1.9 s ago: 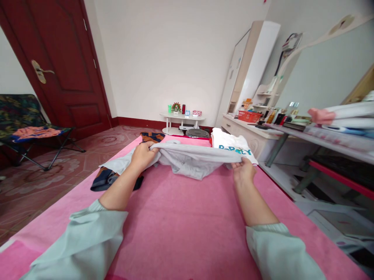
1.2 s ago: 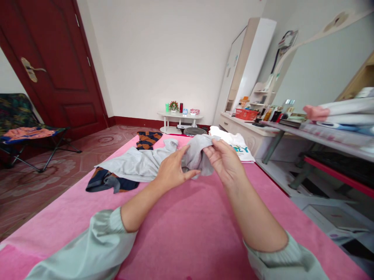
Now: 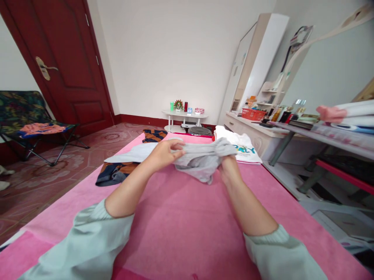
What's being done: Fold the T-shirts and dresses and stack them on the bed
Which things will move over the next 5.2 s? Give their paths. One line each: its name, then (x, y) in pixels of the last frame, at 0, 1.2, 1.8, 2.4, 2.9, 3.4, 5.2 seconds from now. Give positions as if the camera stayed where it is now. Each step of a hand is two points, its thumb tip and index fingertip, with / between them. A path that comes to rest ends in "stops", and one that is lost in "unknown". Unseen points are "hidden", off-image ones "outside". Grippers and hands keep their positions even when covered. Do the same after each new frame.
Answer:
light gray T-shirt: (193, 158) (200, 175) (198, 184) (188, 153) (203, 179) (197, 178) (190, 142)
left hand: (185, 155)/(185, 146) (204, 201)/(209, 202) (191, 158)/(192, 157) (166, 140)/(162, 132) (157, 133)/(152, 129) (156, 141)/(153, 135) unknown

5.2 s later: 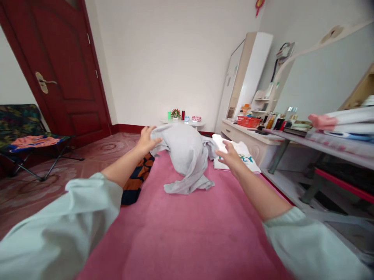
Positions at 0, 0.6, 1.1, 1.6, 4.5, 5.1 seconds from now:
light gray T-shirt: (186, 153) (186, 159) (191, 159) (194, 158) (193, 201) (193, 201)
right hand: (215, 150)/(221, 142) (201, 187)/(195, 174) (222, 160)/(219, 159) (230, 160)/(229, 159) (208, 155)/(211, 153) (214, 148)/(213, 145)

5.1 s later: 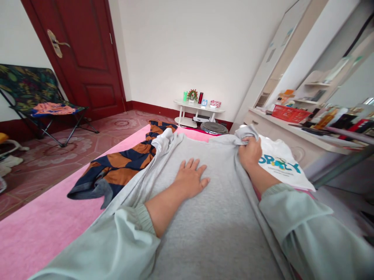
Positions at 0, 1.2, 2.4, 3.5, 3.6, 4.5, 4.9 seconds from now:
light gray T-shirt: (205, 206) (189, 205) (182, 199) (196, 193) (196, 193) (189, 222) (191, 233)
right hand: (244, 145)/(243, 140) (211, 164)/(212, 157) (212, 164)/(212, 158) (219, 147)/(221, 146) unknown

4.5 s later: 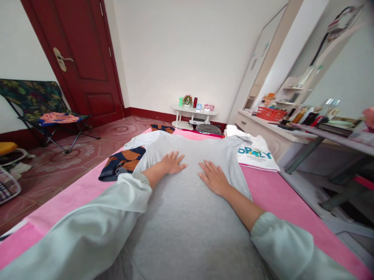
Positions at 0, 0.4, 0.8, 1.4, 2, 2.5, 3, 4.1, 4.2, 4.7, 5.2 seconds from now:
light gray T-shirt: (187, 198) (188, 201) (189, 202) (186, 204) (186, 208) (185, 208) (185, 210) (195, 209) (194, 209) (189, 214) (192, 215)
left hand: (187, 165)/(183, 155) (147, 165)/(148, 166) (142, 172)/(140, 166) (132, 177)/(132, 178) (120, 210)/(117, 208) (92, 231)/(82, 231) (95, 224)/(83, 224) (214, 188)/(214, 175) stops
right hand: (199, 174)/(200, 164) (218, 186)/(216, 175) (225, 188)/(220, 178) stops

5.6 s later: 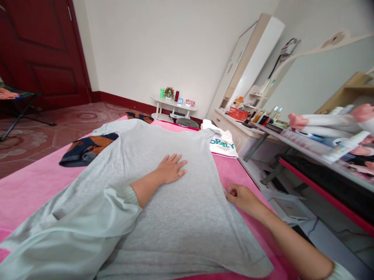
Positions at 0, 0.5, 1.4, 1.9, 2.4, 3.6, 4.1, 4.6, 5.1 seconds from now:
light gray T-shirt: (165, 193) (170, 193) (160, 177) (156, 175) (158, 174) (159, 187) (162, 187) (174, 179) (178, 173)
left hand: (186, 171)/(187, 162) (187, 171)/(187, 161) (136, 133)/(138, 131) unknown
right hand: (228, 193)/(230, 197) (239, 190)/(238, 191) (180, 153)/(180, 148) (180, 154)/(180, 149) (180, 153)/(180, 149) (175, 148)/(177, 142) (178, 130)/(180, 130) (184, 141)/(184, 140) (188, 142)/(188, 140)

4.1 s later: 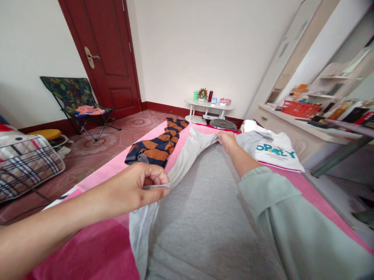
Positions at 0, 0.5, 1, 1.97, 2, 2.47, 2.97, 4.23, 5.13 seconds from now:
light gray T-shirt: (202, 198) (214, 190) (215, 181) (215, 179) (215, 179) (213, 178) (218, 182) (216, 179) (210, 180)
left hand: (171, 194)/(162, 196) (208, 271)/(220, 275) (210, 159)/(205, 149) (210, 160)/(206, 151) (210, 160)/(206, 151) (210, 160)/(203, 150) (209, 160)/(205, 151) (209, 158)/(205, 148) (200, 150)/(205, 145)
right hand: (215, 135)/(218, 134) (222, 147)/(222, 145) (226, 148)/(227, 145) (233, 140)/(235, 139) (234, 141)/(235, 139) (199, 141)/(198, 137) (233, 146)/(237, 152) unknown

